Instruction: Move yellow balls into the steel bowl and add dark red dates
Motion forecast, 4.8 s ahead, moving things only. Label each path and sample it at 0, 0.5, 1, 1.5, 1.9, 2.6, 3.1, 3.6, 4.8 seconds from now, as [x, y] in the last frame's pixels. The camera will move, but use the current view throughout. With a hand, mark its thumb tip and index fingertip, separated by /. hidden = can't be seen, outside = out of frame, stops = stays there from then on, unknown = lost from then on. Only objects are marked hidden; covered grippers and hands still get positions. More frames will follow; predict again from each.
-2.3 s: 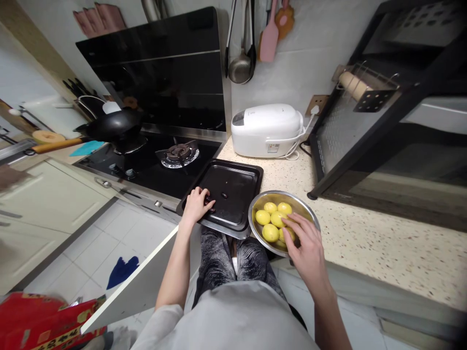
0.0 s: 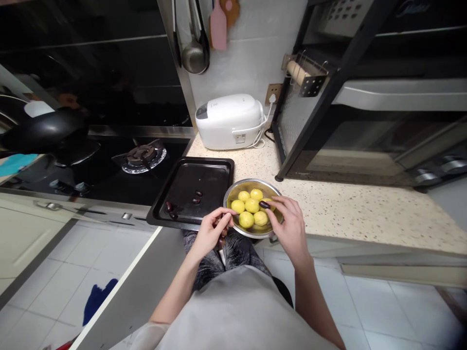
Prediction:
dark red date: hidden hidden hidden [225, 228] [237, 217] [261, 198] [261, 197] [261, 197] hidden
left hand: [233, 214]/[238, 215] [235, 215]/[238, 216] [231, 210]/[234, 214] [227, 208]/[230, 213] [223, 206]/[226, 211] [227, 209]/[230, 214] [227, 209]/[231, 205] [229, 212]/[230, 203] [225, 215]/[228, 206]
right hand: [270, 208]/[266, 203] [269, 210]/[266, 207] [229, 239]/[224, 235] [226, 240]/[218, 241] [248, 219]/[241, 222] [263, 200]/[256, 197] [246, 213]/[239, 211] [233, 220]/[230, 219] [253, 194]/[250, 197]

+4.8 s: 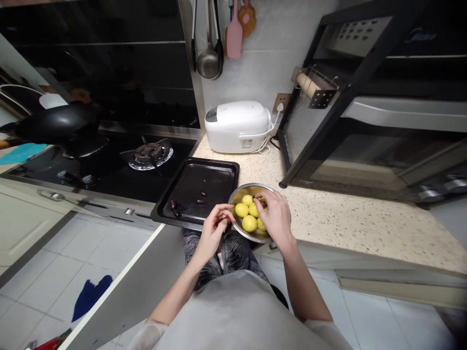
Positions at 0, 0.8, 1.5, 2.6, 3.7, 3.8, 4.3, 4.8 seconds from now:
dark red date: hidden [219, 220] [218, 214] [250, 208] stops
dark red date: [200, 201] [200, 201] hidden hidden hidden hidden [207, 203] [238, 218]
dark red date: [203, 193] [203, 193] [203, 193] [203, 193] hidden hidden [210, 199] [220, 207]
left hand: [230, 217]/[233, 208] [229, 219]/[224, 201] [224, 213]/[219, 203] [224, 212]/[217, 200] [201, 203]/[207, 190] [201, 202]/[209, 192] [213, 204]/[216, 197] [241, 225]/[239, 211]
right hand: [258, 198]/[255, 201] [249, 207]/[244, 204] [252, 204]/[248, 206] [253, 212]/[247, 211] [264, 211]/[254, 211] [267, 210]/[258, 210] [270, 211]/[260, 210] [248, 220]/[237, 213]

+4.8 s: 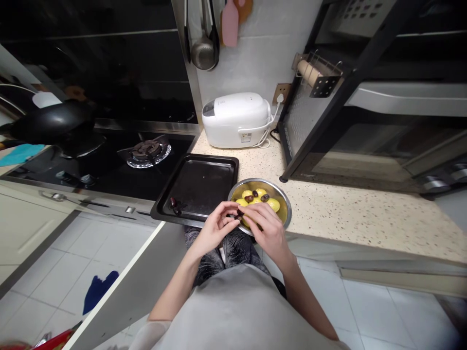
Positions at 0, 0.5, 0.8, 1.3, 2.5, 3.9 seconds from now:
dark red date: [238, 214] [257, 203] [259, 210] stops
dark red date: [220, 203] [232, 212] [233, 212] [234, 213] [270, 203] [267, 203]
left hand: [241, 221]/[239, 207] [238, 215]/[235, 211] [238, 215]/[234, 211] [237, 215]/[236, 212] [228, 212]/[229, 209] [177, 204]/[178, 200]
right hand: [248, 216]/[237, 209] [262, 209]/[255, 205] [265, 212]/[260, 210] [261, 212]/[257, 210] [275, 206]/[270, 203] [275, 203]/[270, 203]

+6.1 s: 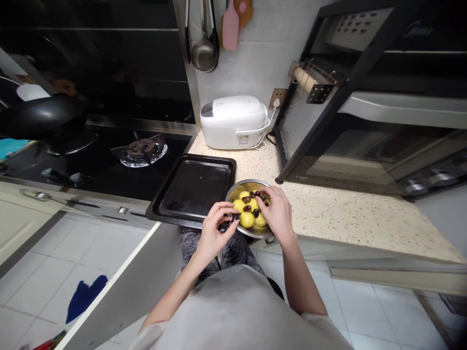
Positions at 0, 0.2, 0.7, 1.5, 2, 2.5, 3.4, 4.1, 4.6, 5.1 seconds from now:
dark red date: [236, 217] [236, 217] [236, 216] [243, 203] [245, 204] [246, 203] [246, 203] [246, 203] hidden hidden
left hand: [238, 220]/[240, 215] [238, 220]/[240, 215] [238, 220]/[241, 215] [246, 205]/[251, 199] [243, 205]/[249, 200] [237, 203]/[242, 201] [237, 208]/[243, 205] [258, 222]/[260, 189] [268, 223]/[271, 204] [271, 215]/[267, 203]
right hand: [259, 196]/[257, 194] [262, 197]/[257, 195] [262, 197]/[259, 198] [265, 209]/[260, 210] [254, 212]/[248, 210] [273, 206]/[266, 205] [272, 211]/[266, 205] [288, 211]/[281, 207] stops

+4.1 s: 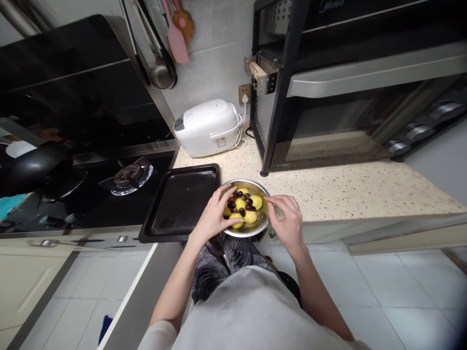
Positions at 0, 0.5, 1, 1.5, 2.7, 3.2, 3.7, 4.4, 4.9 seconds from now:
left hand: [244, 221]/[239, 188] [256, 219]/[256, 200] [258, 211]/[253, 200] [258, 200]/[253, 193] [246, 178]/[239, 180] [193, 188]/[188, 188] [180, 205]/[179, 210] [171, 214]/[173, 204] [182, 207]/[182, 196]
right hand: [271, 204]/[263, 201] [273, 205]/[266, 203] [272, 204]/[264, 203] [270, 204]/[261, 203] [242, 213]/[240, 214] [234, 210]/[231, 210] [233, 213]/[230, 214] [179, 228]/[174, 227] [202, 218]/[197, 216]

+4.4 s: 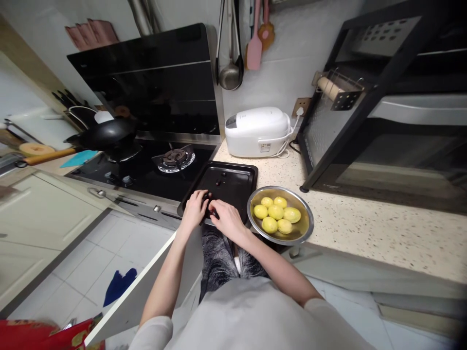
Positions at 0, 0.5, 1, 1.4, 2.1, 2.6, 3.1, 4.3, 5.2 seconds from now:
steel bowl: [280, 215] [280, 215] [279, 214] [279, 213] [256, 177] [231, 172] [236, 172] [278, 218] [277, 216]
yellow ball: [267, 202] [267, 202] [267, 202] [267, 202] [250, 168] hidden hidden hidden hidden
yellow ball: [280, 202] [280, 202] [280, 203] [281, 203] [261, 167] hidden hidden hidden hidden
yellow ball: [275, 211] [275, 211] [275, 212] [275, 211] [254, 177] hidden hidden hidden hidden
yellow ball: [285, 226] [285, 226] [284, 227] [284, 225] [262, 191] hidden hidden hidden hidden
yellow ball: [292, 214] [292, 214] [292, 215] [293, 215] [268, 179] hidden hidden hidden hidden
left hand: [206, 200]/[209, 192] [218, 196]/[220, 187] [224, 184]/[227, 183] [205, 197]/[209, 197] [252, 178]/[246, 167] unknown
right hand: [213, 214]/[209, 212] [241, 211]/[236, 208] [298, 218]/[303, 216] [302, 217]/[302, 214] [276, 179]/[276, 173] [231, 184]/[222, 177] [238, 184]/[227, 177] [302, 211]/[303, 210] [283, 217]/[280, 207]

